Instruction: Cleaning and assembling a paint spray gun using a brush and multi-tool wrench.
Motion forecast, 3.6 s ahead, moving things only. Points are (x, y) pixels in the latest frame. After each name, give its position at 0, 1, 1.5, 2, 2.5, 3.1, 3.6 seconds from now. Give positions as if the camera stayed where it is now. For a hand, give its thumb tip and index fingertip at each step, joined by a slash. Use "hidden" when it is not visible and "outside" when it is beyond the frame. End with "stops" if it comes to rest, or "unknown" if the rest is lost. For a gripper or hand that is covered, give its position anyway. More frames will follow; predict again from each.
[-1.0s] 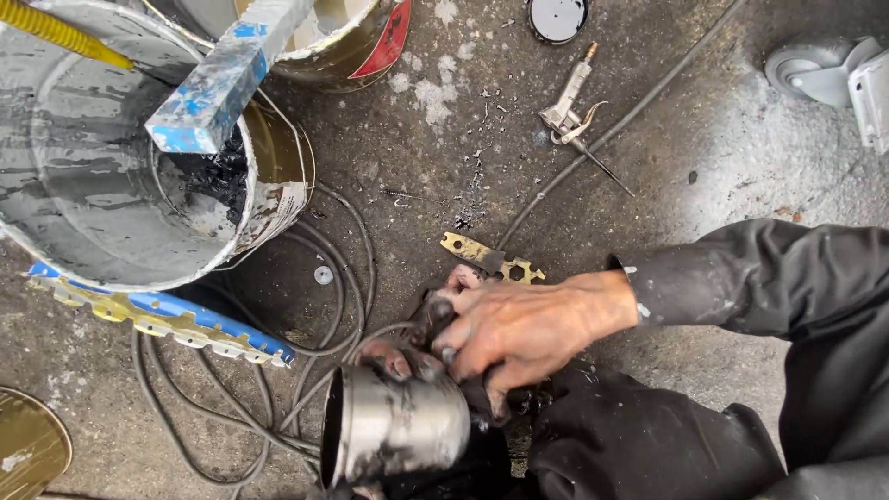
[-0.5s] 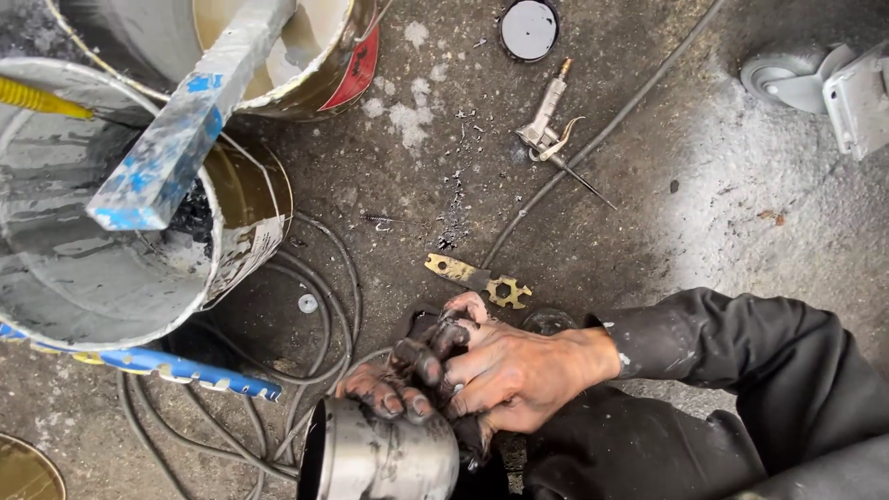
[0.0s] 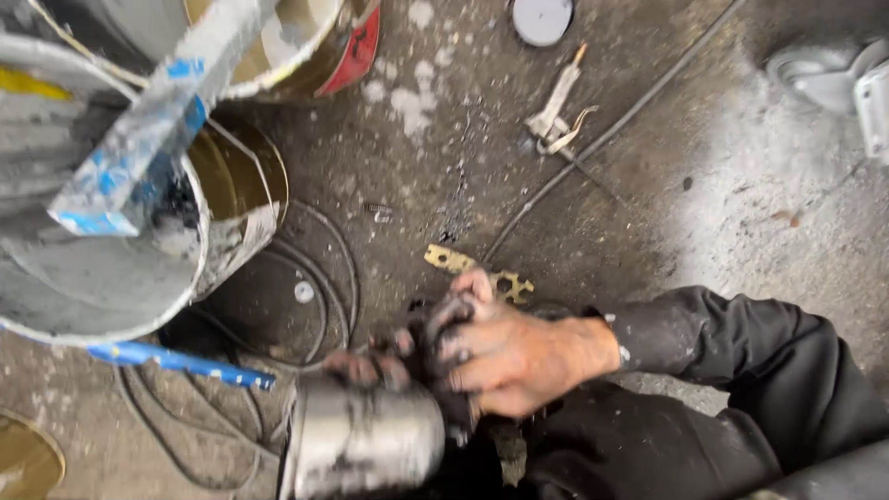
paint spray gun with metal cup: hidden (376, 362) (395, 367) (379, 373) (388, 348) (298, 390) (327, 383)
dark cleaning rag: (444, 333) (442, 342) (447, 303) (452, 269) (456, 240) (434, 290) (469, 272)
right hand: (449, 392)/(453, 388) (403, 353)/(431, 355) (420, 370)/(453, 351) (414, 353)/(426, 348) (491, 291)/(467, 247) (457, 277)/(465, 277) (489, 221)/(478, 222)

